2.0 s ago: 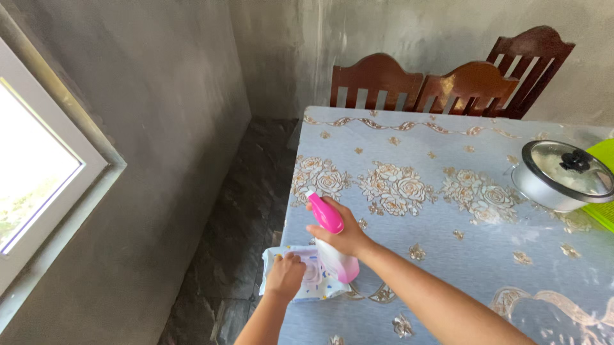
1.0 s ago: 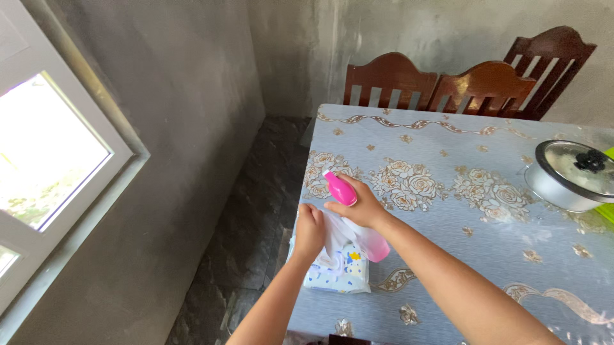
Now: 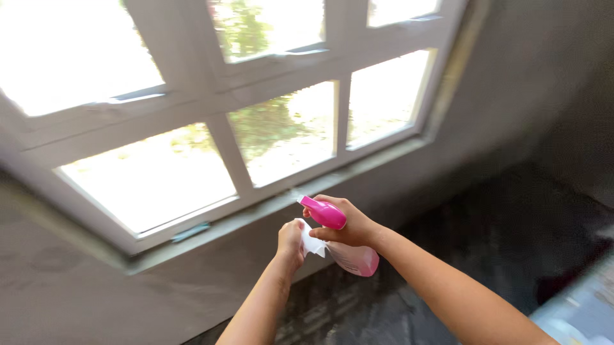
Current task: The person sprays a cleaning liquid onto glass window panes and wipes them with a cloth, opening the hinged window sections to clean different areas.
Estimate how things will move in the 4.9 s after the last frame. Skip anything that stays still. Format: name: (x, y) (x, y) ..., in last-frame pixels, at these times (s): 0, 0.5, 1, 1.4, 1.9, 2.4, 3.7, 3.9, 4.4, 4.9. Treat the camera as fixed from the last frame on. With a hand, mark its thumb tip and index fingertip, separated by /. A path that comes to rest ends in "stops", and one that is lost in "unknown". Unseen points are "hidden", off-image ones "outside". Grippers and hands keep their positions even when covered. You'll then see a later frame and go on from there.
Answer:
pink spray bottle: (343, 242) (229, 236) (245, 204) (254, 182) (222, 194) (199, 208) (239, 223) (246, 223) (237, 226) (259, 225)
white wipe cloth: (312, 241) (199, 228) (154, 185) (180, 158) (149, 173) (104, 188) (209, 163) (186, 179) (184, 215) (139, 243)
left hand: (301, 224)/(305, 223) (181, 224)/(182, 222) (154, 182)/(152, 186) (201, 159)/(200, 151) (162, 177)/(132, 167) (118, 195)/(86, 184) (223, 176)/(208, 155) (206, 186)/(188, 169) (205, 204)/(178, 213) (151, 234)/(129, 245)
right hand: (311, 236)/(305, 211) (196, 229)/(196, 214) (217, 200)/(211, 186) (229, 186)/(216, 169) (197, 196)/(181, 177) (174, 200)/(169, 183) (224, 213)/(224, 196) (231, 214)/(229, 193) (225, 217)/(224, 202) (245, 216)/(243, 200)

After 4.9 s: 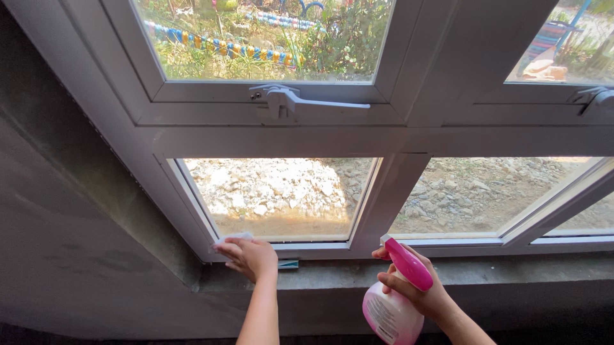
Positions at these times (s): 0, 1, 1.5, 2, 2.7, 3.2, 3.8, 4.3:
pink spray bottle: (396, 299) (432, 300) (485, 308) (530, 324) (544, 320) (526, 312) (525, 309) (514, 303)
white wipe cloth: (235, 241) (320, 177) (274, 216) (352, 210) (476, 166) (419, 180) (493, 196) (382, 201)
left hand: (250, 236)/(224, 238) (323, 178)/(320, 175) (273, 222)/(276, 216) (344, 210)/(343, 208) (475, 167)/(478, 160) (428, 217)/(427, 186) (480, 213)/(490, 202) (392, 219)/(367, 196)
right hand: (381, 278)/(378, 251) (419, 273)/(415, 246) (471, 274)/(476, 250) (497, 298)/(500, 282) (519, 293)/(523, 276) (505, 288)/(505, 270) (506, 284)/(507, 263) (494, 282)/(491, 250)

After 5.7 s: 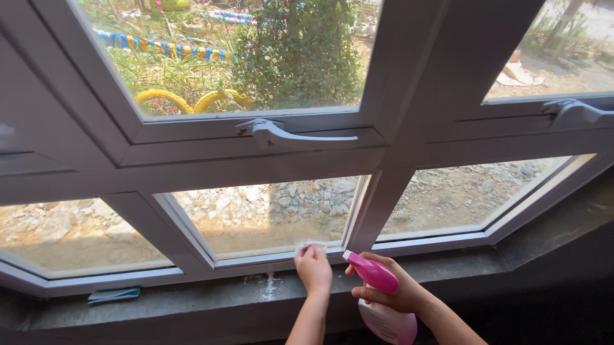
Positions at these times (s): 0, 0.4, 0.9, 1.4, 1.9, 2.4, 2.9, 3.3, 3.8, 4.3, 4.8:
pink spray bottle: (384, 304) (375, 306) (413, 310) (531, 332) outside outside outside outside outside outside outside
white wipe cloth: (312, 247) (251, 239) (269, 206) (401, 191) (475, 199) (503, 215) (466, 201) (452, 226) (485, 197) (413, 254) (425, 208)
left hand: (316, 249)/(312, 245) (274, 241)/(254, 232) (317, 209)/(296, 187) (401, 203)/(409, 193) (473, 220)/(488, 200) (491, 244)/(518, 216) (488, 238)/(497, 203) (440, 262)/(465, 238) (481, 231)/(501, 198) (394, 284)/(413, 259) (405, 247)/(433, 217)
right hand: (352, 295)/(350, 274) (343, 296)/(341, 276) (385, 296)/(375, 263) (504, 303)/(496, 276) (593, 317)/(599, 301) outside/(560, 338) outside/(551, 315) outside/(545, 324) outside/(542, 326) outside/(552, 339) (555, 341)/(544, 304)

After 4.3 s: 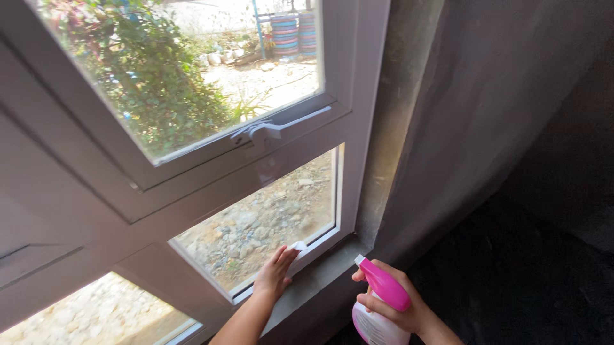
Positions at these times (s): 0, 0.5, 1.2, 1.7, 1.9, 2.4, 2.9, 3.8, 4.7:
pink spray bottle: (382, 310) (369, 299) (376, 245) (328, 219) (324, 221) (387, 170) (369, 162) (355, 184) (342, 134)
white wipe cloth: (296, 247) (267, 211) (237, 207) (202, 202) (155, 165) (172, 25) (257, 72) (241, 16) (226, 55)
left hand: (290, 281)/(296, 252) (265, 252)/(275, 216) (296, 229)/(293, 228) (186, 193)/(193, 193) (144, 173)/(148, 164) (189, 38)/(183, 8) (294, 106)/(277, 64) (233, 55)/(247, 12) (216, 68)/(232, 41)
right hand: (360, 300)/(357, 281) (348, 286)/(339, 259) (345, 239)/(344, 217) (319, 202)/(326, 181) (297, 209)/(309, 190) (363, 173)/(366, 136) (342, 157)/(325, 116) (318, 146)/(310, 107) (309, 87)/(294, 47)

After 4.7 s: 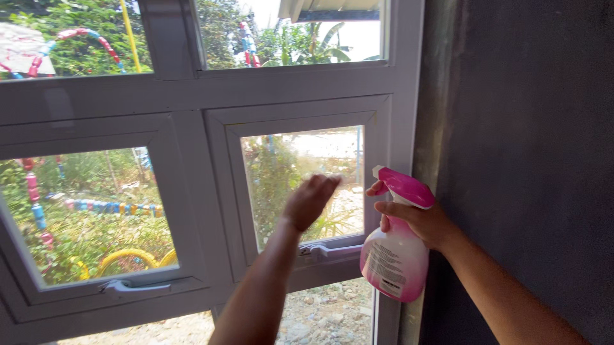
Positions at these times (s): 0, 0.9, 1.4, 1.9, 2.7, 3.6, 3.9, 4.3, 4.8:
pink spray bottle: (397, 241) (258, 254) (222, 267) (217, 274) (200, 294) (34, 319) (29, 319) (12, 323) outside
white wipe cloth: (331, 180) (124, 200) (170, 173) (81, 158) (102, 237) outside outside outside outside
left hand: (323, 186)/(337, 173) (121, 205)/(116, 200) (166, 187)/(164, 174) (78, 177)/(83, 154) (93, 247)/(97, 233) outside outside outside outside
right hand: (379, 207)/(374, 184) (223, 234)/(226, 222) (194, 242)/(199, 223) (190, 248)/(196, 225) (175, 267)/(176, 252) outside/(7, 275) (0, 294)/(20, 274) outside/(15, 257) outside

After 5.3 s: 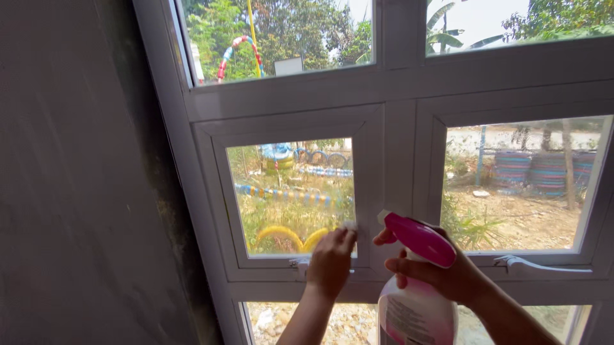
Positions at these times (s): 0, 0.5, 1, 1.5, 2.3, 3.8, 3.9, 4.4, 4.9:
pink spray bottle: (417, 291) (423, 213) (443, 172) (455, 150) (454, 155) outside outside outside outside
white wipe cloth: (347, 230) (264, 122) (213, 54) outside (236, 20) (520, 41) (504, 11) outside outside
left hand: (341, 236)/(344, 231) (266, 132)/(260, 122) (211, 61)/(207, 58) outside (262, 50)/(238, 16) (515, 79)/(515, 51) (508, 57)/(504, 15) outside outside
right hand: (392, 264)/(380, 226) (414, 187)/(409, 163) (425, 161)/(431, 125) (427, 151)/(426, 126) (437, 136)/(431, 105) outside outside outside outside

